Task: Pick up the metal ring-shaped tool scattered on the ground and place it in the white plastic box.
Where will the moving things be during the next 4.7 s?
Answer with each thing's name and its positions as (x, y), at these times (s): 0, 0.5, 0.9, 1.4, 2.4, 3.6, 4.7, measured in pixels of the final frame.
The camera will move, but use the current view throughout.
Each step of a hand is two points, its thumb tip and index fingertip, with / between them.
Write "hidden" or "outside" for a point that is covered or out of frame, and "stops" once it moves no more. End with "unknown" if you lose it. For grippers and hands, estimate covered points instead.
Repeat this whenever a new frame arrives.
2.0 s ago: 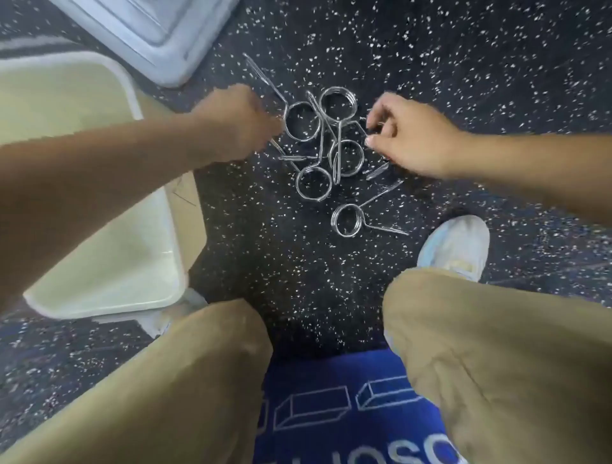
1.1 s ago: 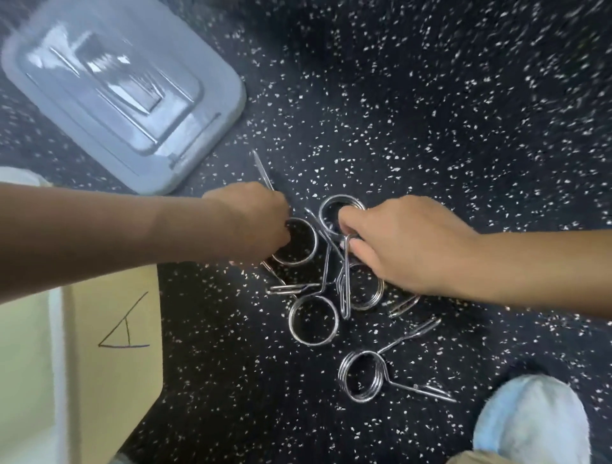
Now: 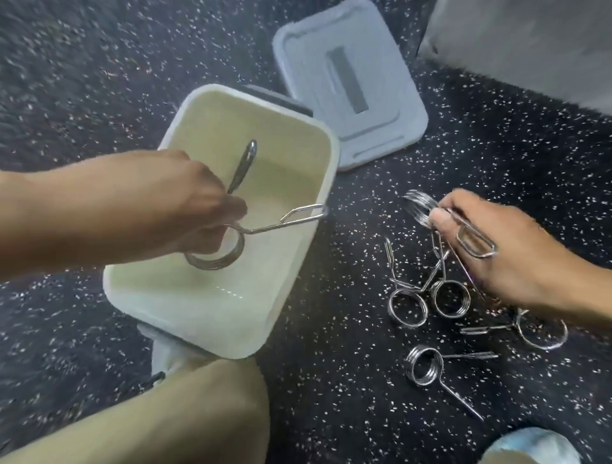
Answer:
metal spring collar clip: (237, 228) (225, 261) (229, 268) (237, 271) stops
metal spring collar clip: (438, 218) (392, 190) (379, 180) (275, 166) (245, 194) stops
left hand: (207, 234)/(194, 227) (206, 243)/(208, 252) (225, 243)/(225, 250) (213, 241)/(218, 244) (204, 277)/(183, 276) (361, 240)/(312, 242) (400, 314)/(396, 326)
right hand: (435, 215)/(436, 231) (394, 168)/(380, 207) (362, 160)/(368, 190) (252, 125)/(264, 170) (245, 192)/(245, 197) (470, 203)/(460, 221) (464, 284)/(459, 290)

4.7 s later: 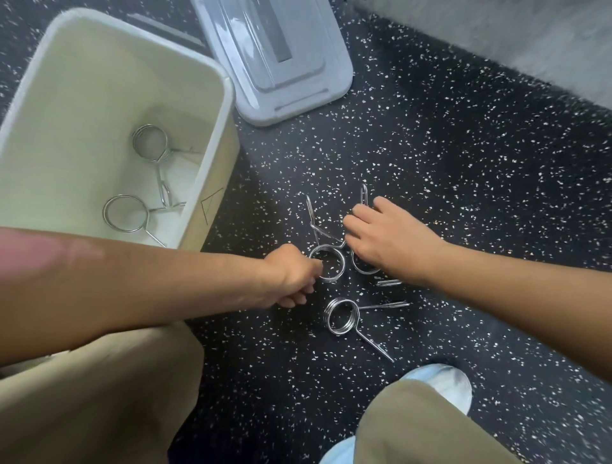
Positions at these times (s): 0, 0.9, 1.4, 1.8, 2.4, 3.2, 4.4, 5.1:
metal spring collar clip: (326, 251) (339, 226) (313, 201) (185, 193) (117, 204) (138, 217) (127, 218) (129, 219)
metal spring collar clip: (364, 251) (378, 223) (358, 202) (328, 201) (267, 170) (210, 142) (163, 151) (162, 131)
left hand: (318, 269)/(314, 281) (314, 232)/(306, 254) (280, 210)/(247, 227) (150, 178)/(128, 200) (66, 175)/(61, 182) (106, 188)/(133, 188) (90, 193)/(113, 195) (93, 191)/(119, 190)
right hand: (376, 238)/(374, 245) (402, 195)/(411, 217) (369, 172)/(383, 186) (340, 196)/(353, 192) (267, 169)/(280, 178) (208, 139)/(227, 158) (162, 150)/(172, 152) (160, 133)/(179, 132)

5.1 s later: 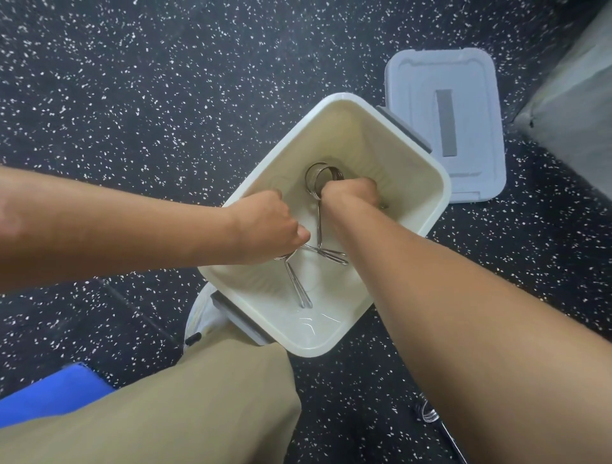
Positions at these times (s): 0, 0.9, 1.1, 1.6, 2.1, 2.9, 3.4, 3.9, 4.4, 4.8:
metal spring collar clip: (332, 184) (310, 198) stops
metal spring collar clip: (432, 413) (432, 413) (432, 413) (432, 413) (432, 413) (450, 403) (460, 363) (417, 296) (304, 241) (306, 257)
metal spring collar clip: (520, 391) (520, 391) (520, 391) (520, 391) (525, 391) (509, 384) (513, 350) (507, 308) (463, 289) (470, 270)
left hand: (275, 224)/(287, 226) (278, 227)/(286, 225) (276, 231)/(277, 232) (465, 304)/(425, 283) (467, 389)/(437, 367) (439, 372)/(423, 370) (438, 326)/(415, 318) (368, 241)/(341, 236) (264, 203)/(247, 207) (275, 222)/(278, 228)
right hand: (335, 188)/(342, 188) (327, 190)/(326, 187) (357, 180)/(371, 200) (533, 284)/(544, 321) (549, 372)/(557, 404) (533, 398)/(538, 421) (525, 352)/(523, 377) (513, 313)/(505, 330) (459, 299)/(458, 317) (462, 280)/(461, 289)

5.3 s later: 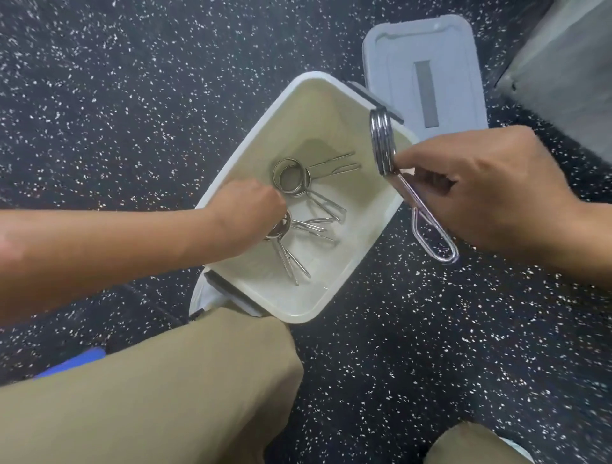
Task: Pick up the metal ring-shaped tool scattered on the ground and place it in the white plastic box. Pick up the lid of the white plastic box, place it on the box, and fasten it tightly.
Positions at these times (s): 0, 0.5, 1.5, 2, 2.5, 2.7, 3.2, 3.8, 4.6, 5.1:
metal spring collar clip: (285, 229) (258, 208) (258, 208) (258, 208) (258, 208) (258, 208) (258, 208) (258, 208) hidden hidden
metal spring collar clip: (394, 170) (298, 169) (299, 184) (304, 174) (304, 174) (304, 174) (304, 174) (304, 174) hidden hidden
gray plastic box lid: (426, 91) (426, 91) (426, 91) (426, 91) (426, 91) (425, 93) (461, 68) (414, 144) (307, 187) (308, 189)
left hand: (253, 205)/(257, 210) (269, 221)/(246, 213) (270, 212)/(245, 209) (291, 193)/(262, 194) (286, 207)/(255, 212) (286, 198)/(254, 203) (292, 194)/(260, 198) (259, 111)/(237, 129) (232, 225)/(235, 206) (219, 263)/(273, 235)
right hand: (404, 171)/(398, 170) (328, 146)/(337, 162) (339, 181)/(323, 182) (400, 53)/(390, 49) (425, 103)/(444, 99) (422, 103)/(439, 104) (451, 39)/(487, 67) (412, 129)/(436, 169) (300, 201)/(303, 220) (367, 104)/(402, 78)

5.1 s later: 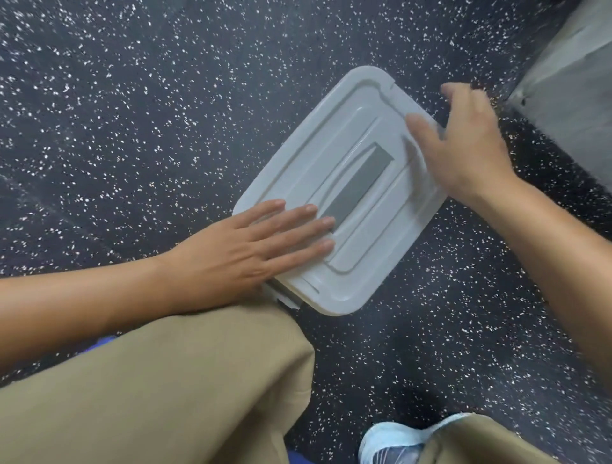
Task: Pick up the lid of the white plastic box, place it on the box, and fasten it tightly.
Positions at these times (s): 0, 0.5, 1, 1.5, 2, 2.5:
left hand: (264, 257)/(324, 234) (273, 255)/(316, 239) (275, 256)/(326, 238) (400, 265)/(377, 243) (421, 237)/(391, 240) (421, 242)/(406, 255)
right hand: (415, 113)/(445, 91) (404, 123)/(412, 117) (406, 125)/(419, 111) (460, 194)/(462, 164) (444, 234)/(444, 239) (456, 270)/(458, 279)

